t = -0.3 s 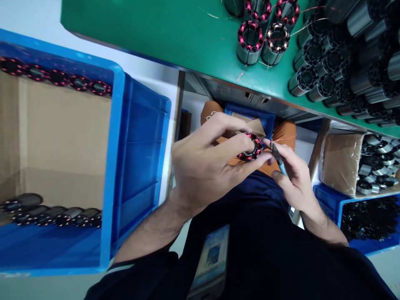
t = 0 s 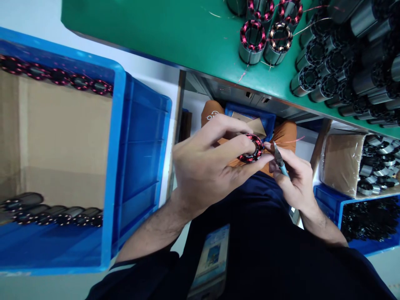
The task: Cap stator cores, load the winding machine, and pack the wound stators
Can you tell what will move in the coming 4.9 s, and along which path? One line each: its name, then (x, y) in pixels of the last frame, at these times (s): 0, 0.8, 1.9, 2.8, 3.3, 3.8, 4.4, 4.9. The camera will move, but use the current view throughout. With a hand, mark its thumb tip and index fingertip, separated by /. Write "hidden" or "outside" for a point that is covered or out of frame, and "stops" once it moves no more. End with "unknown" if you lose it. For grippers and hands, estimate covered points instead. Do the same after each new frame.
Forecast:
blue-handled wire cutters: (279, 160) (274, 154) (268, 151) (249, 158) (255, 158) (293, 159) (293, 157) (287, 149)
red-wound stator: (251, 148) (259, 131) (121, 117) (114, 93) hidden hidden hidden hidden
red-wound stator: (252, 41) (252, 41) (252, 41) (252, 41) (256, 45) (270, 135) (270, 142) (258, 138)
left hand: (271, 156)/(260, 159) (276, 129)/(259, 139) (119, 122)/(120, 118) (111, 86)/(100, 79) (256, 60)/(254, 51) (290, 142)/(275, 146) (288, 145)/(275, 149) (280, 146)/(263, 143)
right hand: (274, 171)/(260, 148) (266, 157)/(266, 132) (266, 160)/(263, 145) (252, 164)/(244, 149) (256, 169)/(247, 148) (284, 169)/(279, 138) (283, 169)/(278, 136) (281, 160)/(269, 138)

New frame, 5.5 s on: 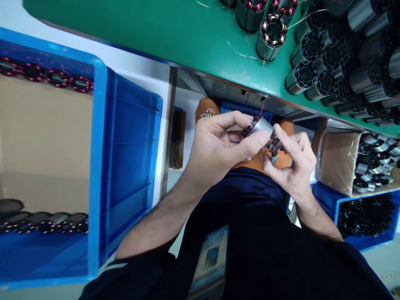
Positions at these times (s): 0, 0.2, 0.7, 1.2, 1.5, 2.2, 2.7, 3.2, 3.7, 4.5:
blue-handled wire cutters: (274, 152) (276, 152) (277, 142) (272, 147) (266, 147) (262, 150) (281, 151) (283, 158) (276, 153) (272, 149)
red-wound stator: (259, 131) (262, 131) (141, 95) (124, 115) (129, 111) hidden hidden hidden hidden hidden
copper-wound stator: outside outside outside outside outside outside (233, 96) (257, 144) (248, 141) (257, 133)
left hand: (276, 133)/(258, 136) (279, 134)/(259, 138) (145, 111)/(144, 103) (129, 121)/(133, 117) (136, 120)/(136, 111) outside (264, 115)/(241, 104) (278, 150)/(269, 154) (270, 149)/(255, 151) (273, 127)/(256, 141)
right hand: (264, 153)/(265, 129) (264, 154)/(266, 129) (267, 151)/(269, 128) (266, 154)/(267, 139) (261, 154)/(260, 139) (259, 160)/(256, 142) (273, 161)/(267, 138) (272, 166)/(264, 135) (271, 160)/(255, 140) (265, 151)/(265, 125)

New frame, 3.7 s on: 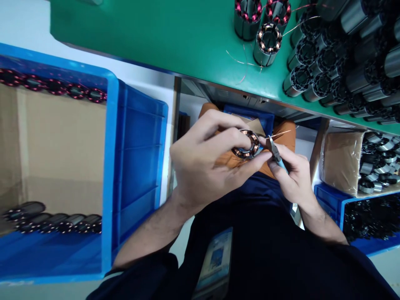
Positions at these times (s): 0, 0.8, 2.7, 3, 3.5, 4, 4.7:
blue-handled wire cutters: (276, 154) (272, 151) (263, 149) (260, 144) (277, 152) (275, 156) (273, 159)
copper-wound stator: (246, 144) (255, 136) hidden hidden hidden hidden hidden
red-wound stator: (248, 17) (248, 17) (248, 17) (248, 17) outside (244, 140) (239, 149)
left hand: (268, 151)/(253, 153) (269, 130)/(255, 144) unknown
right hand: (271, 161)/(254, 142) (265, 152)/(265, 128) (261, 154)/(255, 139) (260, 157)/(251, 138) (274, 162)/(268, 144) (269, 168)/(255, 137) (269, 169)/(248, 147)

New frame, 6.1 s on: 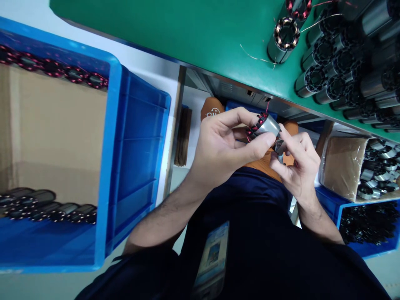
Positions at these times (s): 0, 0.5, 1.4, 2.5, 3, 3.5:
blue-handled wire cutters: (279, 150) (274, 141) (267, 145) (273, 146) (294, 157) (287, 160)
red-wound stator: (264, 128) (216, 108) (110, 111) hidden hidden hidden
copper-wound stator: (284, 39) (284, 39) hidden (284, 39) (277, 136) (264, 143)
left hand: (291, 136)/(265, 134) (221, 121)/(214, 116) (128, 114)/(129, 113) (283, 61)/(284, 55) (294, 147)/(278, 149) (282, 154)/(272, 156)
right hand: (269, 154)/(270, 128) (265, 150)/(269, 125) (262, 155)/(264, 134) (272, 160)/(271, 136) (285, 171)/(280, 140) (282, 172)/(271, 143)

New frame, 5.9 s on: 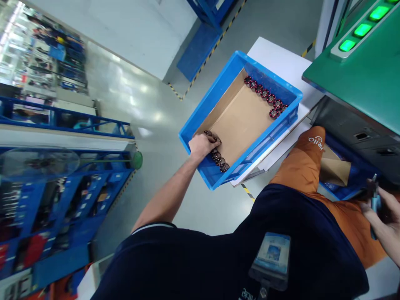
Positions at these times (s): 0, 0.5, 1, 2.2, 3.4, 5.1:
blue-handled wire cutters: (375, 200) (360, 205) (371, 220) outside (394, 204) hidden
red-wound stator: outside outside outside outside (394, 169) hidden
left hand: (221, 142)/(215, 142) (250, 129)/(244, 115) outside outside outside/(369, 167) outside
right hand: (359, 206)/(364, 187) (351, 204)/(353, 188) (362, 224)/(364, 202) (389, 235)/(385, 201) (375, 209)/(396, 184) outside

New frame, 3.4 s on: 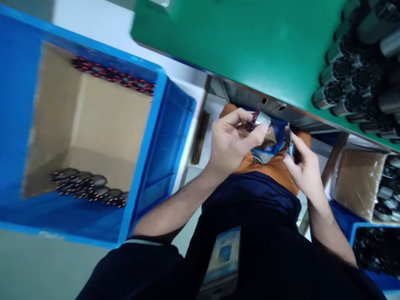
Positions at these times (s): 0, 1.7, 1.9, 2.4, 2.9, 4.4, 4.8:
blue-handled wire cutters: (290, 145) hidden hidden hidden hidden (236, 24) (236, 24)
black-capped stator core: hidden hidden hidden outside hidden (305, 163) hidden
left hand: (268, 126)/(253, 128) (352, 200)/(358, 201) outside outside/(395, 177) (399, 181)/(397, 182) (297, 164)/(300, 168) (305, 63)/(300, 54)
right hand: (281, 156)/(285, 131) outside outside (391, 189)/(391, 186) (387, 200)/(396, 194) outside outside

